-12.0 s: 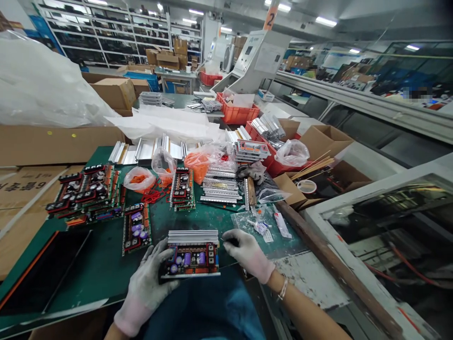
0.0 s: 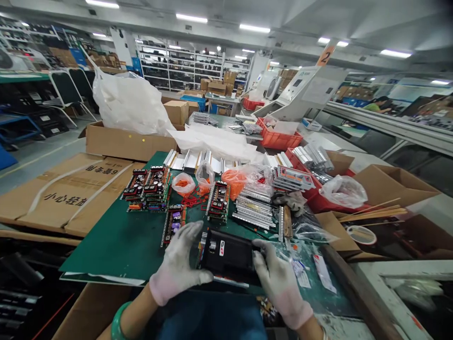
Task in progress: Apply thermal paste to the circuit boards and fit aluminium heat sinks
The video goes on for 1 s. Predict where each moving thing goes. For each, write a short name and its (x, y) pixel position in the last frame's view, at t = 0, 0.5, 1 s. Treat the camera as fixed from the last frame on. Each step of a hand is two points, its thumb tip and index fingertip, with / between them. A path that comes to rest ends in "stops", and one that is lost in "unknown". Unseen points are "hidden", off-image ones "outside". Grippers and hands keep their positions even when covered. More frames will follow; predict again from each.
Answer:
ribbed aluminium heat sink: (230, 281) (223, 238) (227, 250)
black casing cover: (228, 255) (221, 257) (221, 272)
left hand: (212, 271)/(202, 225) (205, 271)/(211, 241) (209, 298)/(214, 260)
right hand: (257, 250)/(252, 243) (245, 250)/(242, 245) (242, 291)/(232, 277)

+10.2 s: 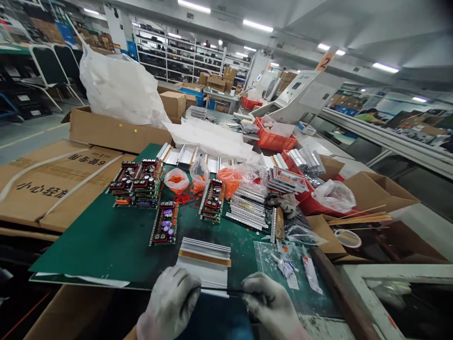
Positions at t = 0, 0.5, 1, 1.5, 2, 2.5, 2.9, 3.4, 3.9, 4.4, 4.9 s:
thin black stick: (234, 292) (215, 263) (212, 262) (235, 286) (253, 298) (215, 283) (218, 283) hidden hidden hidden hidden
ribbed aluminium heat sink with amber tape: (204, 264) (201, 262) (197, 260) (202, 258) (209, 255) (213, 256) (213, 255) (208, 268) stops
circuit board with purple capacitors: (165, 223) (165, 223) (165, 223) (165, 223) (165, 223) (165, 223) (165, 223) (165, 223) (162, 230) (150, 266) (203, 276)
narrow aluminium bar: hidden hidden hidden hidden hidden hidden hidden hidden hidden (253, 219) (253, 273)
left hand: (198, 287)/(202, 292) (205, 294)/(208, 288) (205, 294)/(207, 289) (204, 290)/(208, 288) (205, 288)/(208, 287) (204, 290)/(212, 288) (202, 289)/(207, 285) (194, 284)/(198, 270) (156, 266)/(162, 243) (103, 301)/(137, 291) (177, 294)/(184, 293)
right hand: (240, 296)/(237, 294) (241, 278)/(225, 271) (231, 273)/(218, 271) (264, 294)/(253, 297) (275, 302)/(262, 302) (236, 289)/(222, 290) (234, 287)/(230, 283) (239, 248)/(237, 246) (246, 221)/(247, 224) (252, 218)/(251, 218) (244, 286)/(247, 260)

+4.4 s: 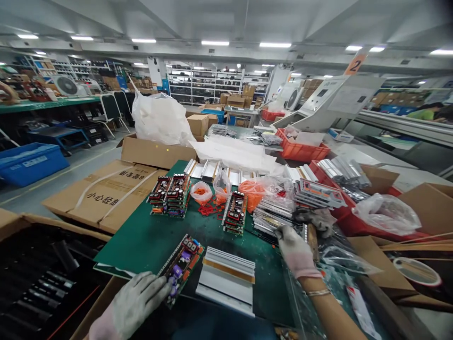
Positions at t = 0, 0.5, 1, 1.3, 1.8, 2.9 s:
ribbed aluminium heat sink with amber tape: (226, 280) (226, 280) (226, 280) (226, 280) (227, 252) (234, 252)
circuit board with purple capacitors: (180, 267) (228, 283) (234, 299) (227, 289) (227, 283) (227, 282)
narrow aluminium bar: (280, 232) (280, 289) (260, 319) (257, 293) (250, 280) (270, 280)
left hand: (146, 289)/(170, 286) (204, 295)/(210, 296) (214, 307)/(220, 307) (192, 269)/(206, 267) (205, 299)/(213, 268) (206, 286)/(212, 264)
right hand: (279, 231)/(277, 232) (271, 301)/(273, 274) (254, 327)/(252, 288) (255, 306)/(251, 284) (249, 290)/(247, 273) (288, 291)/(279, 285)

